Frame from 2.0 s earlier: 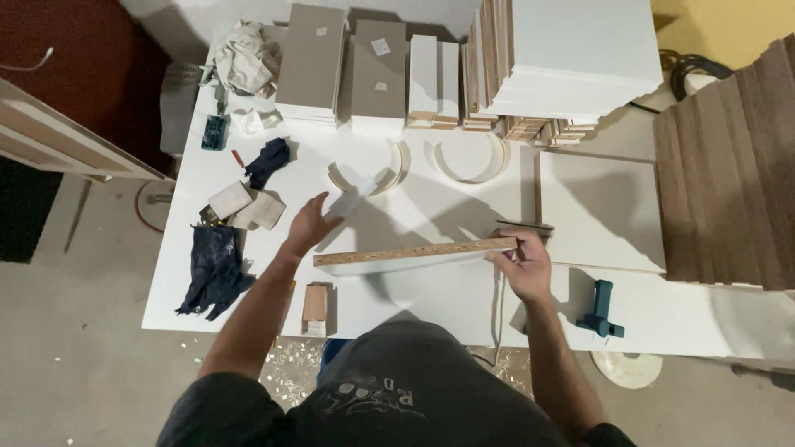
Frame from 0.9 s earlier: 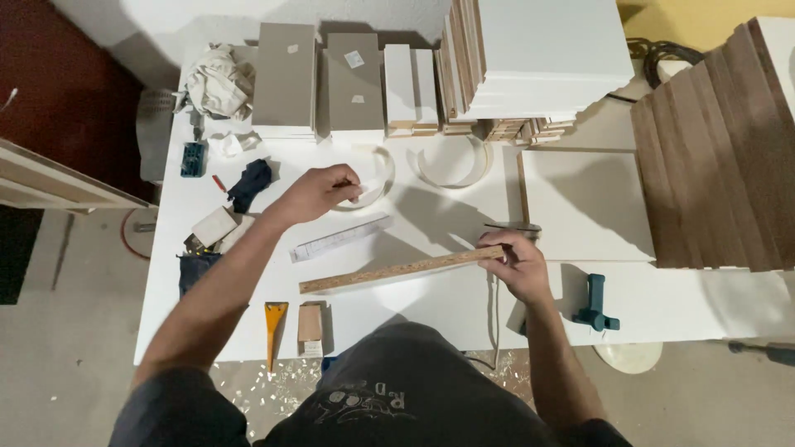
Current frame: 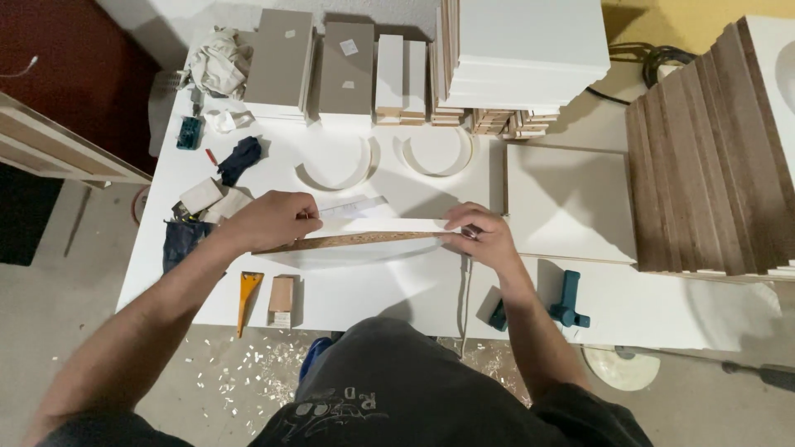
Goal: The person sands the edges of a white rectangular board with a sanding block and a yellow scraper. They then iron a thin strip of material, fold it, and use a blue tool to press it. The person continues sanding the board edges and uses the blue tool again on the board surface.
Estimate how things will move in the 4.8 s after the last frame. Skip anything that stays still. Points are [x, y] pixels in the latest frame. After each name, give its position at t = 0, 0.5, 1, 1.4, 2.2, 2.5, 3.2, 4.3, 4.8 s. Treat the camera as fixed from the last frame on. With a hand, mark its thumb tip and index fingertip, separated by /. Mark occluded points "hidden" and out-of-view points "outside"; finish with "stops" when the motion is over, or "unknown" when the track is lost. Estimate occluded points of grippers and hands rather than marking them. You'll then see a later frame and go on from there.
white edge banding strip: [373, 226] [353, 229] [360, 235] [355, 234] [357, 235] [361, 230] [367, 229] stops
folded printed paper strip: [352, 209] [352, 209] [352, 209] [352, 209] [344, 204] [331, 198] [368, 235] [376, 234] [381, 233]
left hand: [319, 224]/[313, 223] [282, 244]/[293, 223] [271, 250]/[273, 249] [265, 251]/[264, 253] [323, 228]/[330, 209] [305, 192]/[310, 188] [356, 261]/[355, 230] [326, 243]/[332, 244] [363, 240]/[361, 236]

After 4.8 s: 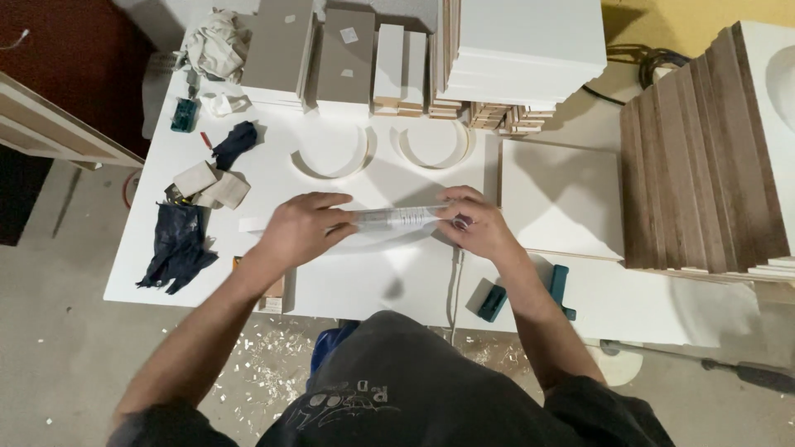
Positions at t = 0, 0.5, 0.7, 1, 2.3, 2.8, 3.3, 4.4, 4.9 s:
white rectangular board: [360, 237] [364, 235] [365, 238] [367, 238] [348, 234] [309, 236] [301, 247] [331, 232] [316, 240]
folded printed paper strip: [370, 219] [376, 216] [376, 216] [377, 214] [352, 216] [307, 218] [275, 226] [331, 216] [288, 223]
purple and white iron: [460, 227] [460, 227] [472, 229] [493, 214] [438, 203] [376, 203] [326, 209] [439, 200] [350, 208]
left hand: [352, 225]/[350, 221] [370, 220]/[369, 224] [369, 221]/[368, 223] [373, 218]/[372, 219] [324, 221]/[328, 218] [282, 220]/[286, 217] [236, 227]/[245, 208] [272, 207]/[257, 206] [257, 210]/[253, 210]
right hand: [436, 224]/[434, 215] [500, 257]/[504, 244] [461, 259]/[468, 248] [498, 228]/[506, 237] [412, 188]/[449, 176] [336, 196]/[382, 179] [279, 201]/[324, 182] [413, 184]/[450, 177] [313, 190]/[352, 191]

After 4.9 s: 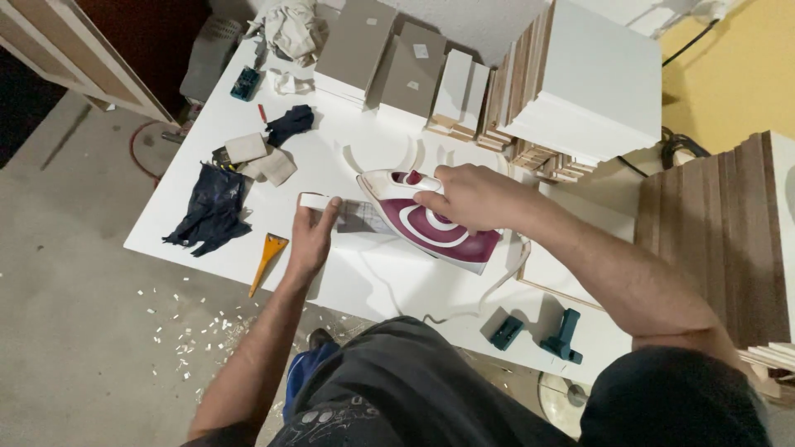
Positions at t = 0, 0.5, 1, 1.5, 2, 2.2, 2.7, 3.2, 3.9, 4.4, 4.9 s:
white rectangular board: [385, 240] [383, 240] [401, 238] [395, 236] [376, 244] [386, 242] [404, 238] [393, 236] [362, 242] [351, 250] [352, 247]
folded printed paper strip: [364, 217] [362, 216] [410, 223] [390, 219] [358, 219] [358, 219] [412, 223] [383, 217] [330, 206] stops
purple and white iron: [430, 217] [422, 216] [529, 237] [480, 225] [406, 212] [424, 217] [536, 238] [466, 223] [380, 211] [328, 206] [359, 209]
left hand: [340, 199]/[330, 197] [354, 204]/[336, 202] [356, 202]/[338, 195] [354, 204]/[338, 196] [333, 197]/[337, 200] [364, 206]/[342, 205] [362, 200]/[345, 196] [343, 227]/[316, 223] [325, 218]/[317, 224] stops
right hand: [421, 194]/[447, 203] [412, 193]/[443, 195] [528, 211]/[548, 222] [478, 201]/[498, 210] [394, 188]/[423, 188] [412, 196]/[442, 197] [533, 215]/[555, 226] [458, 200]/[482, 206] [367, 179]/[402, 188] [310, 183]/[351, 181] [347, 183]/[382, 188]

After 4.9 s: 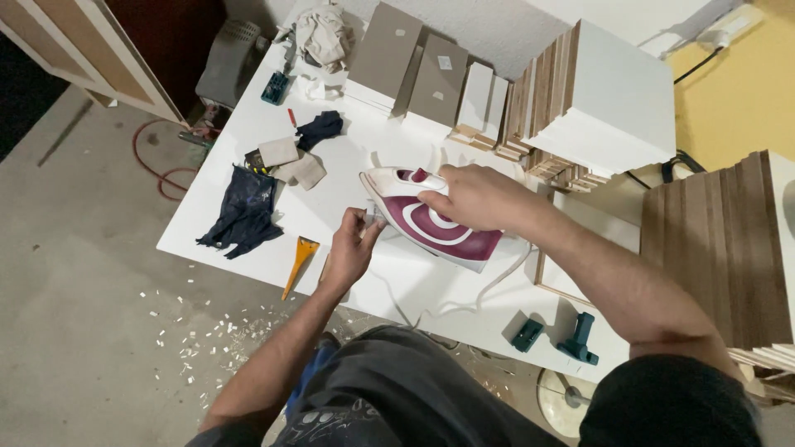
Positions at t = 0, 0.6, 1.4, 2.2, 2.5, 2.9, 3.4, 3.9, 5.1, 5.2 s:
white rectangular board: [404, 251] [405, 243] [403, 247] [407, 244] [437, 246] [447, 238] [454, 242] [461, 240] [429, 232] [429, 232]
folded printed paper strip: [374, 212] [384, 213] [378, 213] [380, 218] [413, 222] [442, 222] [441, 224] [462, 223] [332, 212] [332, 212]
purple and white iron: [432, 215] [450, 217] [439, 218] [448, 219] [489, 222] [555, 230] [536, 229] [590, 240] [516, 259] [516, 259]
small wooden block: [352, 270] [352, 270] [352, 270] [352, 270] [352, 270] hidden hidden hidden [353, 256] [356, 251]
left hand: [380, 224]/[368, 224] [378, 225]/[366, 224] [379, 226]/[367, 224] [385, 227]/[382, 231] [413, 230]/[410, 235] [414, 227]/[409, 231] [418, 229]/[413, 232] [415, 225]/[412, 237] [343, 275]/[323, 262] [345, 269]/[325, 255]
right hand: [425, 190]/[451, 195] [442, 197]/[467, 197] [431, 199]/[459, 197] [452, 199]/[469, 206] [500, 200]/[515, 206] [574, 216]/[587, 216] [553, 212]/[567, 214] [601, 260]/[616, 277] [504, 275]/[516, 278] [493, 285]/[495, 286]

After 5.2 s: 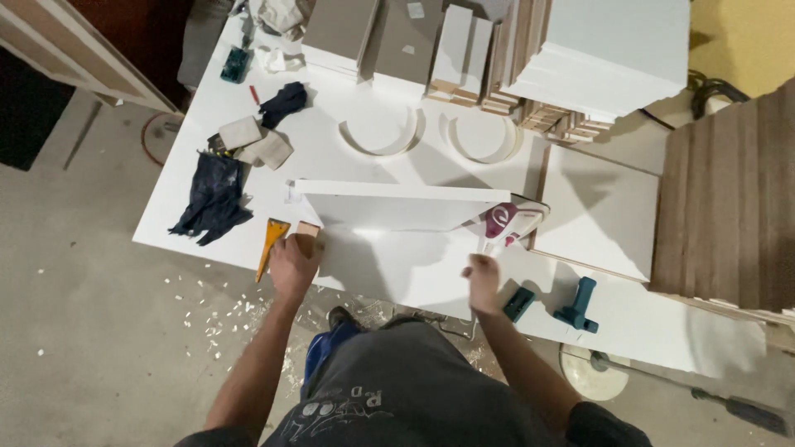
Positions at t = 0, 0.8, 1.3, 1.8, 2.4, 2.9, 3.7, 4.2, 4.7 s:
white rectangular board: [400, 205] [390, 205] [386, 201] [404, 215] [389, 204] [383, 207] [396, 209] [411, 206] [392, 201]
white edge banding strip: [402, 191] [388, 192] [386, 194] [387, 194] [388, 195] [383, 192] [347, 193] [369, 195] [392, 196]
small wooden block: [307, 233] [499, 194] [414, 185] [309, 191] [411, 198] [518, 198] [344, 190] [313, 185] [444, 184]
left hand: [315, 250]/[293, 238] [347, 207]/[328, 171] [351, 208]/[336, 192] [349, 213]/[333, 205] [350, 207]/[334, 196] [341, 204]/[326, 193] [352, 210]/[337, 198] [355, 209]/[342, 202] [351, 208]/[335, 195]
right hand: [471, 256]/[475, 258] [501, 213]/[504, 181] [405, 210]/[416, 182] [299, 208]/[307, 175] [411, 216]/[413, 181] [515, 218]/[522, 188] [338, 208]/[346, 178] [302, 204]/[316, 173] [438, 202]/[443, 174]

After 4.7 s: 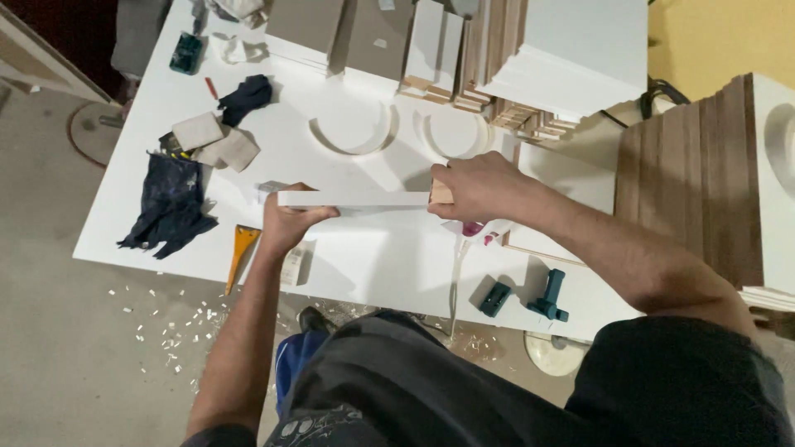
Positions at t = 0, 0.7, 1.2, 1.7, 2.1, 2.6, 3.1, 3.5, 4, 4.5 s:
white rectangular board: [379, 204] [374, 211] [358, 208] [374, 212] [379, 211] [374, 208] [357, 203] [380, 205] [410, 208] [405, 210]
white edge banding strip: [379, 199] [375, 198] [350, 200] [329, 203] [381, 199] [374, 195] [357, 188] [381, 187] [408, 190] [405, 195]
small wooden block: [441, 190] [497, 198] [374, 199] [354, 209] [505, 210] [498, 266] [504, 270] stops
teal edge banding cutter with handle: [550, 297] [550, 297] [550, 297] [550, 297] [550, 297] [550, 297] [549, 303] [479, 283] [308, 237] [298, 208]
left hand: [343, 215]/[324, 201] [329, 212]/[312, 198] [334, 216]/[317, 202] [342, 222]/[323, 208] [333, 216]/[316, 200] [334, 215]/[311, 195] [297, 210]/[277, 196] [305, 207]/[288, 192] [306, 208]/[297, 192] [299, 210]/[297, 201]
right hand: [437, 209]/[438, 179] [496, 220]/[493, 187] [372, 222]/[367, 185] [349, 229]/[345, 189] [501, 229]/[505, 196] [489, 277]/[491, 262] [552, 292]/[545, 290] [500, 290]/[494, 273] [317, 247]/[329, 227] [316, 221]/[321, 208]

